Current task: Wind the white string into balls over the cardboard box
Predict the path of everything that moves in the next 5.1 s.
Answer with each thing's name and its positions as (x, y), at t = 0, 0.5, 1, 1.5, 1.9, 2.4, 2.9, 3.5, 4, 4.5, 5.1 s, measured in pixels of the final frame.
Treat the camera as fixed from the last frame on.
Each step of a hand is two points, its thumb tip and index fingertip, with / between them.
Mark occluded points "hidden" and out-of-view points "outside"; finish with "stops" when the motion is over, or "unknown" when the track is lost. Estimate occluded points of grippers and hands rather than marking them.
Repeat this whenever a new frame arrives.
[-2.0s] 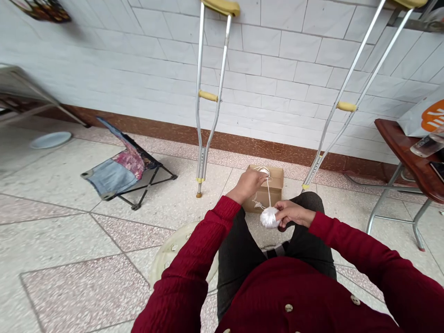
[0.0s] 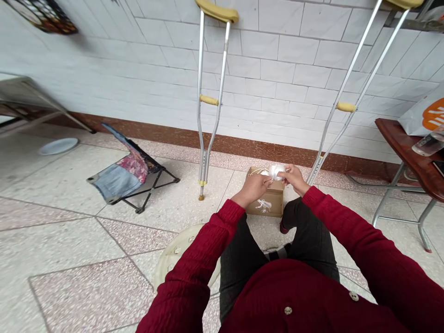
large white string ball: (276, 172) (278, 91) (278, 76) (278, 166) (279, 161) (277, 146) (280, 140) (278, 144) (276, 187) (279, 194) (279, 168)
left hand: (271, 182)/(271, 188) (270, 122)/(272, 132) (278, 119)/(279, 133) (267, 158)/(269, 164) (270, 166)/(269, 173) (273, 175)/(275, 182) (275, 154)/(282, 163) (279, 176)/(282, 188) (275, 168)/(274, 172) unknown
right hand: (277, 174)/(282, 170) (282, 93)/(287, 93) (285, 75)/(289, 79) (284, 168)/(280, 161) (279, 166)/(284, 155) (278, 147)/(284, 140) (282, 143)/(290, 135) (281, 145)/(287, 141) (278, 185)/(281, 183) (285, 193)/(283, 185) (285, 171)/(286, 164)

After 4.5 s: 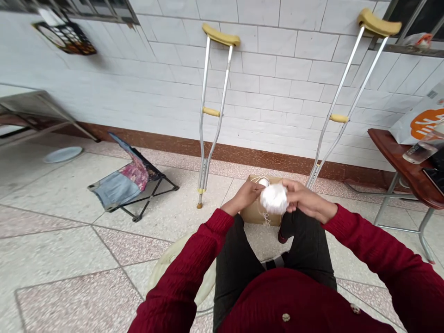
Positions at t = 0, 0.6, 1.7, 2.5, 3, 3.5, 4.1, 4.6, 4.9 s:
large white string ball: (274, 199) (274, 174) (276, 202) (275, 200) (277, 188) (271, 203) (278, 185) (281, 182) (282, 176)
right hand: (279, 198)/(277, 190) (280, 177)/(280, 171) (283, 204)/(280, 195) (281, 203)/(279, 195) (278, 190)/(282, 185) (276, 206)/(278, 196) (278, 191)/(283, 182) (281, 187)/(289, 178) (283, 183)/(287, 172)

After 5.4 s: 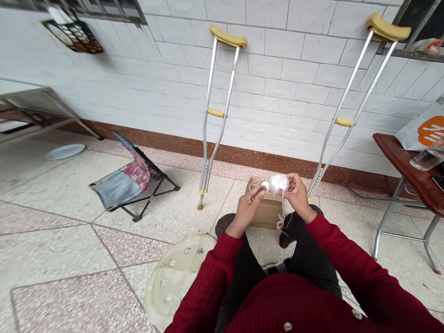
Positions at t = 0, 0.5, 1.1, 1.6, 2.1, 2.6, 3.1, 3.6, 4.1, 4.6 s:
large white string ball: (279, 183) (278, 173) (267, 212) (268, 211) (269, 215) (271, 222) stops
left hand: (265, 193)/(267, 188) (282, 207)/(285, 215) (262, 207)/(266, 210) (263, 222)/(267, 230) (270, 204)/(272, 208) (265, 183)/(267, 185) (268, 194)/(270, 198) (278, 194)/(280, 197) (277, 196)/(281, 184) (278, 204)/(280, 202)
right hand: (281, 190)/(286, 178) (279, 179)/(283, 170) (271, 215)/(269, 208) (270, 212)/(269, 206) unknown

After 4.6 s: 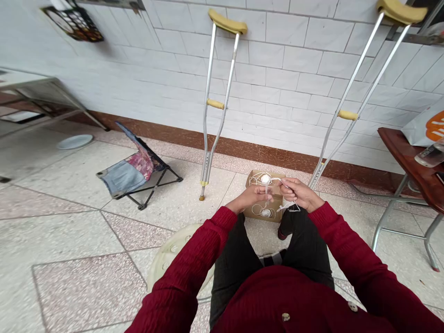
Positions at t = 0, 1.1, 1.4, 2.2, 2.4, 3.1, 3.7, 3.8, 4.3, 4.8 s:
small white string bundle: hidden hidden hidden hidden (277, 186) (277, 185) (264, 189) (267, 179) (266, 193) (268, 199)
left hand: (272, 197)/(275, 195) (275, 195)/(279, 179) (281, 196)/(282, 201) (271, 187)/(269, 197) (280, 201)/(278, 209) (277, 204)/(276, 212) (258, 183)/(258, 189) (261, 185)/(261, 193) (261, 181)/(261, 188) (262, 187)/(262, 194)
right hand: (283, 180)/(279, 186) (290, 193)/(286, 197) (287, 194)/(284, 200) (282, 197)/(273, 196) (278, 187)/(271, 183) (279, 188)/(271, 183) (270, 205)/(258, 189) (273, 195)/(263, 174) (272, 216)/(262, 191) (273, 216)/(264, 195)

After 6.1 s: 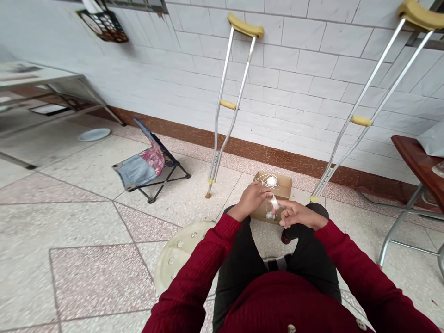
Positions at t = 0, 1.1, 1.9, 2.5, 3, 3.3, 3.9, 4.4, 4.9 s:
small white string bundle: (275, 203) (279, 198) (278, 198) (276, 213) (276, 215) (279, 192) (278, 204) (278, 203) (284, 200)
left hand: (272, 194)/(272, 200) (273, 193)/(274, 200) (271, 204)/(271, 212) (270, 207)/(270, 214) (269, 206)/(271, 211) (278, 213)/(279, 217) (276, 208)/(278, 194) (276, 204)/(279, 199) (282, 200)/(281, 205)
right hand: (281, 221)/(270, 200) (282, 214)/(273, 200) (279, 219)/(272, 199) (280, 231)/(271, 217) (281, 236)/(272, 216) (280, 216)/(273, 196) (280, 219)/(272, 205) (276, 210)/(272, 207) (282, 205)/(281, 207)

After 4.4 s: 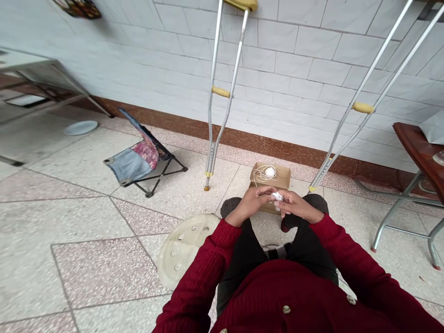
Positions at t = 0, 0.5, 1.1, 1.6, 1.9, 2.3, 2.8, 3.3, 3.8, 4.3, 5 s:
small white string bundle: (277, 196) (283, 193) (282, 196) (280, 196) (279, 196) (278, 200) (277, 193) (279, 199) (282, 179) (280, 195) (283, 192)
left hand: (275, 198)/(278, 192) (281, 193)/(280, 198) (282, 196)/(282, 188) (281, 196)/(281, 199) (278, 195)/(277, 199) (270, 186)/(269, 194) (277, 204)/(276, 208) (276, 196)/(278, 203) (279, 202)/(276, 214) (278, 192)/(279, 199) (279, 196)/(282, 204)
right hand: (275, 204)/(270, 201) (281, 199)/(280, 200) (284, 196)/(284, 194) (284, 198)/(283, 195) (281, 198)/(281, 195) (282, 200)/(281, 199) (281, 192)/(279, 193) (282, 202)/(283, 200) (287, 181)/(289, 177) (284, 197)/(285, 194) (287, 194)/(288, 190)

